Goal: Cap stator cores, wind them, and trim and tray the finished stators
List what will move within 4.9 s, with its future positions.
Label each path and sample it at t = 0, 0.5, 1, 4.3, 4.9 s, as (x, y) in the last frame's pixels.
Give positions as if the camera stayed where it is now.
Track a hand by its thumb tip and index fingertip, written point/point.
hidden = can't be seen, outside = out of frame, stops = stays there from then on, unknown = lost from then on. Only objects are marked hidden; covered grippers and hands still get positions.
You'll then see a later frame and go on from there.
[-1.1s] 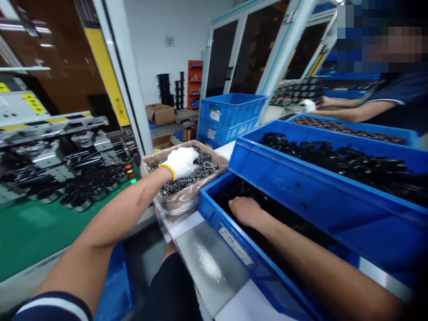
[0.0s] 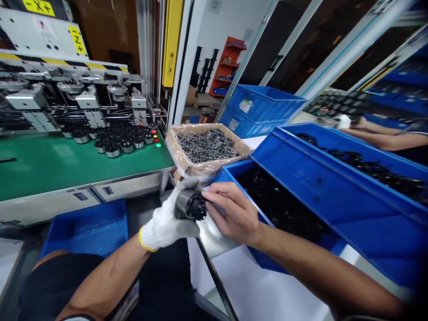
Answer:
steel stator core: (185, 204) (180, 198) (178, 198) (200, 191) (198, 190)
black plastic stator cap: (197, 207) (189, 203) (188, 201) hidden (192, 189)
black plastic stator cap: hidden hidden hidden (220, 182) (211, 195)
left hand: (201, 229)/(195, 182) (197, 218)/(188, 178) (195, 215)/(192, 181) (211, 207)/(208, 185) (216, 212)/(203, 172)
right hand: (207, 202)/(200, 198) (198, 205)/(191, 195) (196, 206)/(187, 194) (224, 178)/(220, 170) (220, 194)/(216, 187)

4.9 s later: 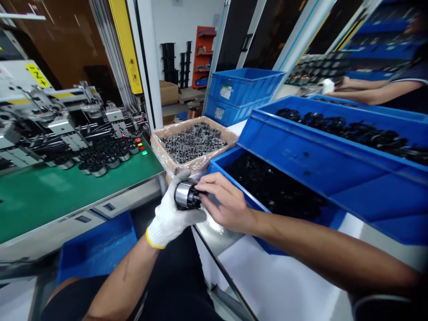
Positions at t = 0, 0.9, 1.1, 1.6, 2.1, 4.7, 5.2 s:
steel stator core: (183, 194) (178, 188) (178, 188) (178, 188) (189, 211) (135, 132) hidden
black plastic stator cap: (194, 197) (188, 189) (186, 186) (182, 181) (192, 199) hidden hidden
left hand: (202, 214)/(186, 174) (190, 198)/(185, 173) unknown
right hand: (202, 195)/(193, 190) (191, 217)/(189, 184) (198, 210)/(193, 183) (191, 205)/(190, 179) (195, 211)/(190, 197) (226, 179)/(226, 181) (233, 180)/(232, 183)

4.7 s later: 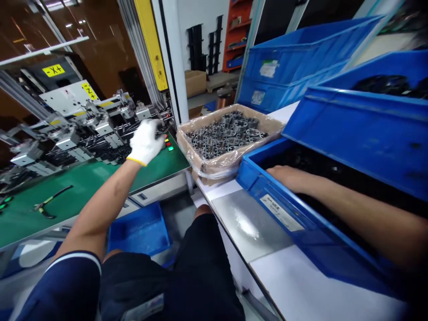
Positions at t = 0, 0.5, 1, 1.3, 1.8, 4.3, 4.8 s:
steel stator core: hidden hidden (238, 122) (178, 197) (188, 215) (249, 217) (242, 226)
black plastic stator cap: hidden hidden hidden (268, 152) (196, 225) (251, 214) (241, 223)
left hand: (162, 137)/(158, 125) (248, 133)/(244, 125) (240, 131)/(238, 129) (161, 193)/(184, 187) (194, 238)/(197, 189) (256, 231)/(249, 212) (246, 239)/(249, 220)
right hand: (264, 179)/(263, 180) (274, 180)/(272, 183) (267, 172)/(267, 173) (257, 153)/(259, 149) (211, 221)/(201, 221) unknown

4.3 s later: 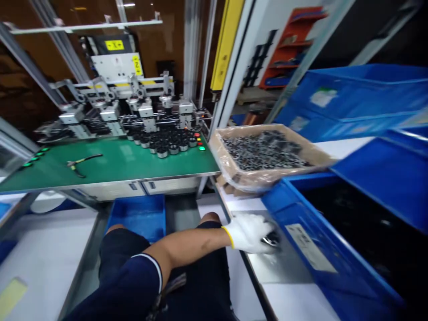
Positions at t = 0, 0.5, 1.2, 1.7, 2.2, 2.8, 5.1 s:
steel stator core: (270, 239) (267, 245) (224, 202) (238, 213) (233, 206) (231, 207) hidden
black plastic stator cap: (273, 237) (266, 243) hidden hidden hidden hidden hidden
black plastic stator cap: hidden hidden (249, 223) (254, 223) (247, 213) (243, 214) hidden
left hand: (276, 255)/(271, 234) (268, 260)/(277, 243) (240, 227)/(235, 185) (267, 251)/(255, 198) (261, 238)/(247, 191) (258, 235)/(249, 198) unknown

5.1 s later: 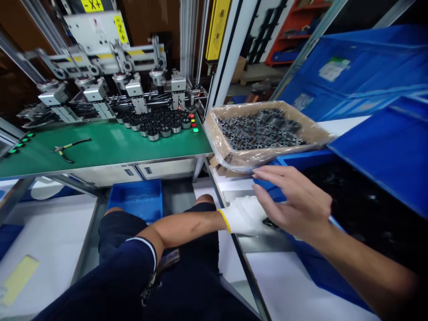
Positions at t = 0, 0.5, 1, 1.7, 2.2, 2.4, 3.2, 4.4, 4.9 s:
steel stator core: hidden (225, 170) (239, 203) (238, 192) (235, 197) (238, 195) (152, 144) hidden hidden
black plastic stator cap: hidden (231, 164) (241, 193) (242, 182) (239, 188) (241, 184) hidden hidden hidden
right hand: (253, 184)/(251, 175) (245, 188)/(251, 162) (243, 206)/(245, 186) (239, 197)/(248, 175) (240, 201)/(239, 189) (235, 201)/(248, 179) (229, 193)/(235, 162) (305, 202)/(303, 206) (313, 201)/(303, 205)

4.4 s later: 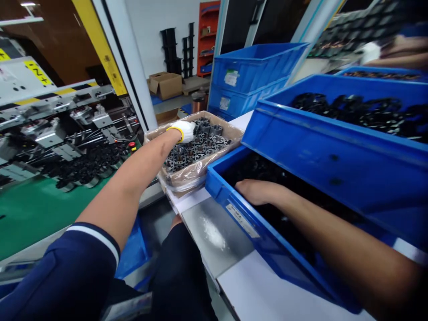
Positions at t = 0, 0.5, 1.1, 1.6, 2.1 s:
steel stator core: hidden hidden (126, 215) (113, 258) (132, 243)
black plastic stator cap: hidden hidden (233, 165) (136, 279) (141, 247)
right hand: (241, 198)/(242, 202) (245, 195)/(242, 201) (231, 165)/(230, 161) (142, 260)/(125, 265) (150, 253)/(131, 247)

